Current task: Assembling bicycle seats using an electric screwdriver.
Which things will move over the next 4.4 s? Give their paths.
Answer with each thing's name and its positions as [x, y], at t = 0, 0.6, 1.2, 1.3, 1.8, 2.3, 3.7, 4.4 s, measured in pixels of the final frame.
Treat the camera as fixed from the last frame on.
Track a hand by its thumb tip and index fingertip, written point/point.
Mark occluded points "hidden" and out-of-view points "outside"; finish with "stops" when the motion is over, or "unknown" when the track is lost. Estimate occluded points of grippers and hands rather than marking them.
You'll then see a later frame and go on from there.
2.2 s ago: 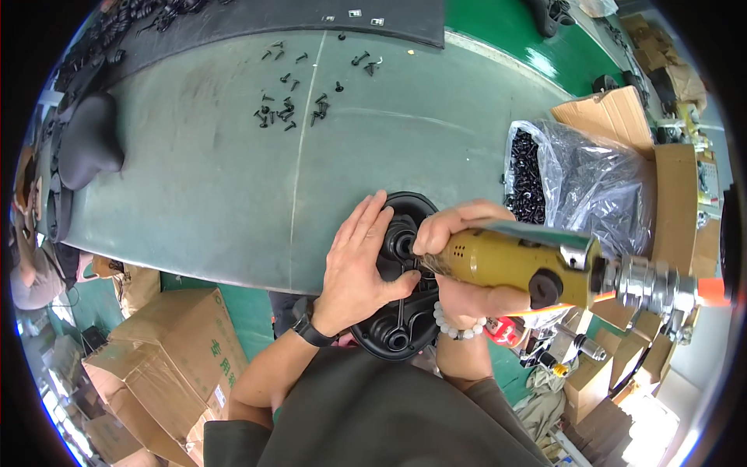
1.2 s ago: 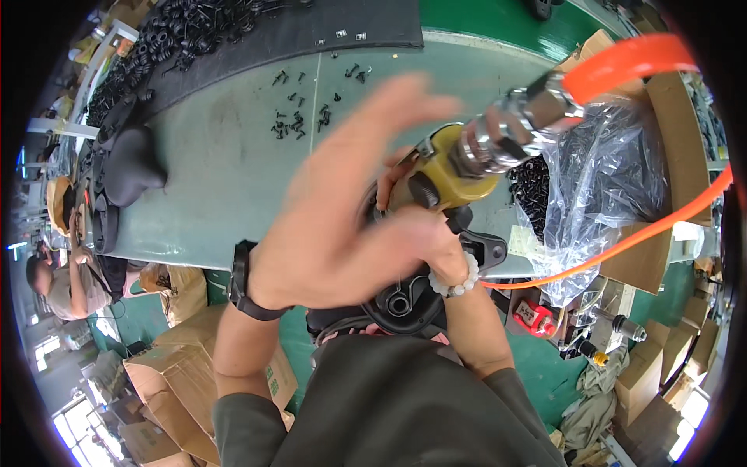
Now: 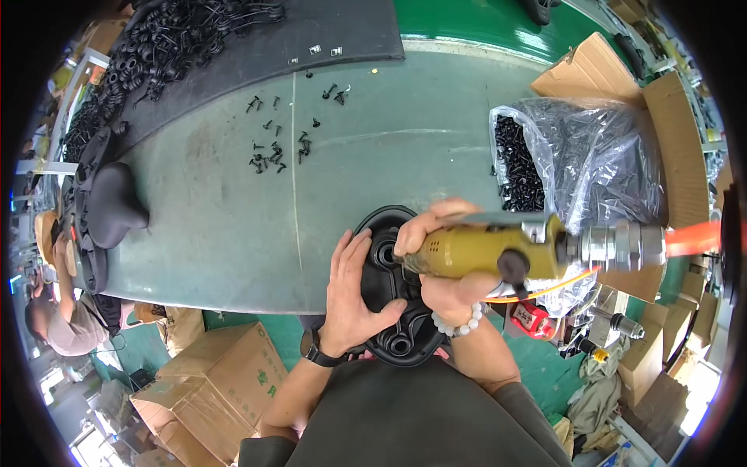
yellow pneumatic screwdriver: [490, 251] [465, 209] [558, 273] [561, 287] [609, 322] [507, 409] [432, 420] [541, 394]
black saddle with springs and rails: [403, 286] [407, 288] [407, 287] [406, 288] [367, 306] [410, 289] [383, 297] [381, 302]
left hand: [400, 301]/[369, 236] [400, 299]/[368, 235] [396, 297]/[367, 234] [392, 298]/[361, 233] [561, 375]/[599, 263] [407, 343]/[394, 306] [414, 342]/[411, 316] [308, 149]/[299, 149]
right hand: [488, 292]/[427, 202] [453, 244]/[405, 186] [601, 326]/[502, 209] [599, 346]/[506, 224] [605, 343]/[555, 239] [528, 455]/[487, 375] [426, 446]/[402, 380] [572, 437]/[536, 358]

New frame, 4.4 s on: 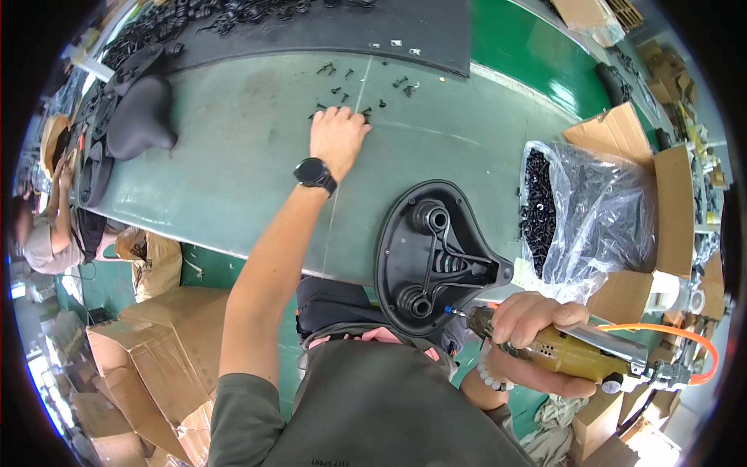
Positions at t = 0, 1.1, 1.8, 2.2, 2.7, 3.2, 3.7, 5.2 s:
yellow pneumatic screwdriver: [566, 353] [576, 302] [506, 229] [502, 226] [501, 205] [594, 323] [569, 307] [522, 221]
black saddle with springs and rails: [438, 257] [436, 257] [434, 265] [437, 271] [432, 268] [465, 192] [572, 37] [572, 37]
left hand: [366, 127]/[357, 124] [407, 225]/[405, 182] [436, 242]/[446, 202] [437, 245]/[444, 205] [437, 238]/[441, 202] [458, 154]/[448, 129] [400, 92]/[397, 86] [286, 223]/[281, 217]
right hand: [586, 402]/[569, 312] [569, 381]/[577, 250] [508, 290]/[478, 184] [519, 307]/[481, 186] [514, 245]/[470, 181] [616, 362]/[589, 293] [587, 333]/[546, 275] [511, 233]/[501, 231]

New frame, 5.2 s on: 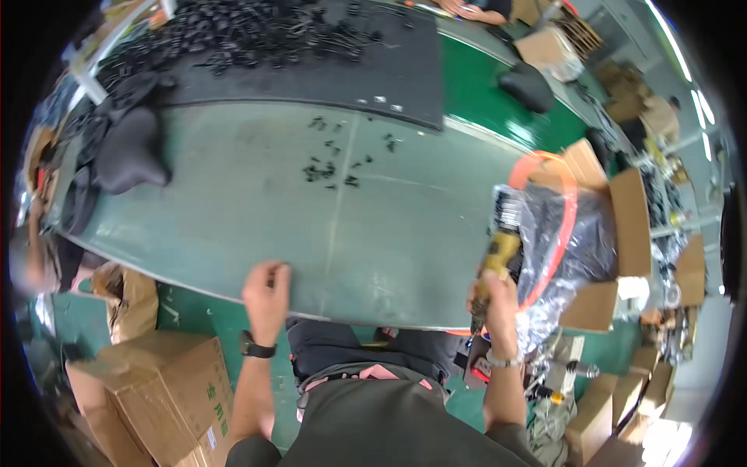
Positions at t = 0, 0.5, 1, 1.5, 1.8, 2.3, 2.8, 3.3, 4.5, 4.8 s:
yellow pneumatic screwdriver: [497, 259] [460, 277] [465, 272] stops
black bicycle saddle: [131, 152] [131, 152] [131, 152] [131, 152] [131, 152] [131, 152] [124, 153] [163, 154] [226, 207] [203, 224]
black bicycle saddle: hidden hidden hidden [114, 143] [114, 143] [114, 143] [114, 143] [113, 158] [86, 125] [86, 125]
black bicycle saddle: hidden hidden hidden [136, 97] [136, 97] [136, 97] [136, 97] [136, 97] [161, 110] [253, 133]
left hand: [286, 271]/[281, 265] [286, 274]/[281, 274] [287, 282]/[282, 279] [307, 277]/[301, 274] [261, 292]/[257, 286] [198, 374]/[204, 376] [110, 232]/[105, 230] [131, 202]/[138, 197] [140, 155]/[145, 128] [225, 161]/[238, 131]
right hand: [489, 270]/[479, 269] [452, 288]/[475, 278] [359, 252]/[363, 214] unknown

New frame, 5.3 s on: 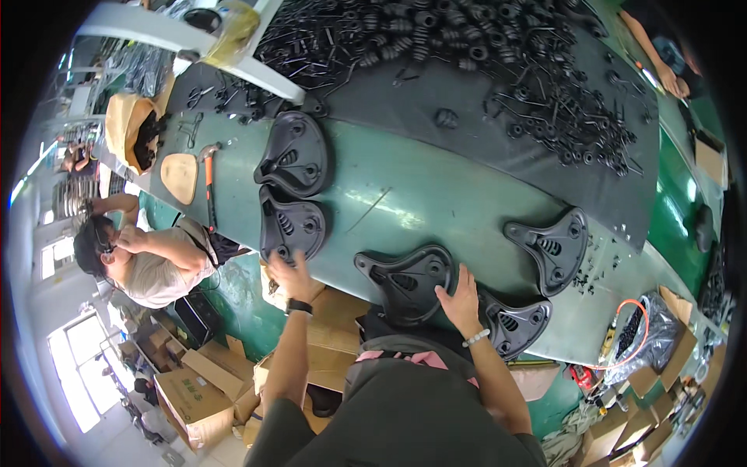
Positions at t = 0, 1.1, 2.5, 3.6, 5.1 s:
black bicycle saddle: [409, 283] [415, 293] [430, 290] stops
black bicycle saddle: [291, 228] [459, 185] [475, 185] stops
black bicycle saddle: [294, 154] [294, 154] [351, 213] [368, 216] [368, 216]
black ribbed spring: [446, 118] [446, 118] [446, 118] [434, 120] [398, 206]
left hand: [298, 252]/[272, 249] [452, 226]/[440, 216] [340, 245]/[331, 243] [402, 149]/[388, 130] [382, 271]/[372, 247]
right hand: [439, 287]/[463, 261] [473, 286]/[478, 266] [466, 273]/[473, 261] [438, 133]/[437, 109] [402, 218]/[400, 194]

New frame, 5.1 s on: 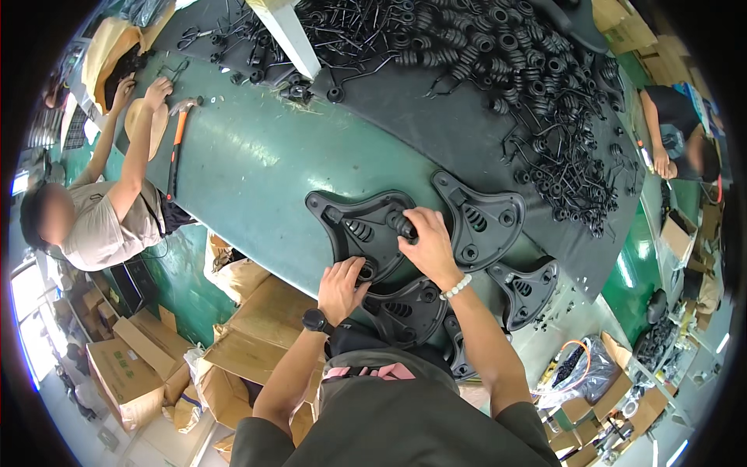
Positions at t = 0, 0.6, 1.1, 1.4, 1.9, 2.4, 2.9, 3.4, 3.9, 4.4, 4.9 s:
black ribbed spring: hidden hidden hidden [412, 62] [450, 225] [471, 255] stops
black ribbed spring: hidden hidden [497, 106] [493, 126] [515, 240] [510, 221] stops
black ribbed spring: hidden hidden hidden hidden hidden hidden [436, 69] [426, 70] [449, 191] [399, 332] [405, 323]
black ribbed spring: hidden hidden hidden hidden hidden hidden [507, 101] [501, 103] [475, 206] [433, 306] [424, 293]
left hand: [366, 285]/[362, 259] [373, 269]/[364, 239] [409, 72]/[408, 48] [409, 73]/[409, 50] [453, 238]/[450, 208] [472, 279]/[486, 262] [472, 279]/[483, 251] [439, 77]/[413, 63] [439, 188]/[440, 180] [400, 342]/[399, 320] [401, 342]/[414, 330]
right hand: [402, 238]/[408, 214] [388, 234]/[403, 206] [487, 116]/[501, 101] [491, 132]/[500, 121] [518, 238]/[517, 232] [504, 220]/[513, 215] [500, 225]/[520, 208] [496, 115]/[507, 96] [464, 224]/[484, 195] [427, 316]/[436, 295] [415, 303]/[421, 283]

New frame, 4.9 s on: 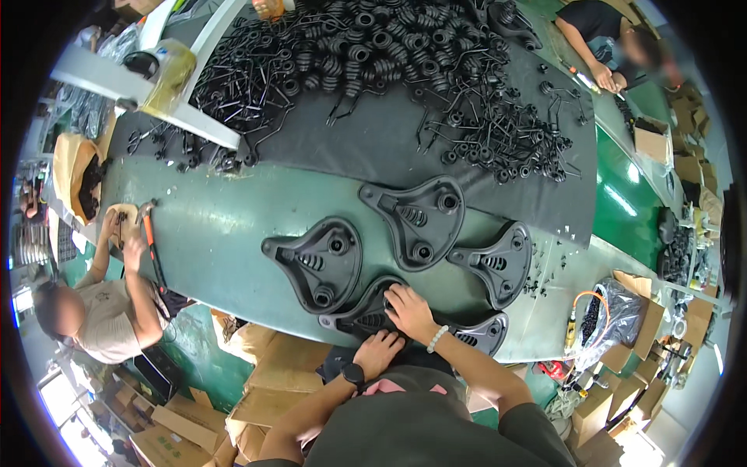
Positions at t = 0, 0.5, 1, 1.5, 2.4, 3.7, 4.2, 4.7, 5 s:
black ribbed spring: hidden hidden [369, 102] [478, 269] [519, 243] stops
black ribbed spring: hidden hidden [444, 124] [503, 317] [511, 292] hidden [510, 288] stops
black ribbed spring: hidden hidden hidden hidden hidden [392, 179] [468, 314] [495, 333] [489, 328]
black ribbed spring: hidden hidden hidden hidden hidden [437, 196] [484, 330] [472, 373] [460, 364]
left hand: [394, 355]/[401, 339] [349, 110]/[325, 95] [377, 113]/[367, 103] [475, 284]/[483, 257] [505, 240]/[513, 215] [403, 194]/[390, 158] [466, 329]/[474, 298] [490, 343]/[492, 334] [481, 337]/[490, 328]
right hand: [389, 314]/[387, 293] [437, 93]/[453, 80] [437, 138]/[451, 116] [492, 323]/[512, 309] [507, 294]/[523, 281] [441, 214]/[448, 180] [476, 348]/[492, 318] [463, 379]/[479, 367] [451, 369]/[470, 357]

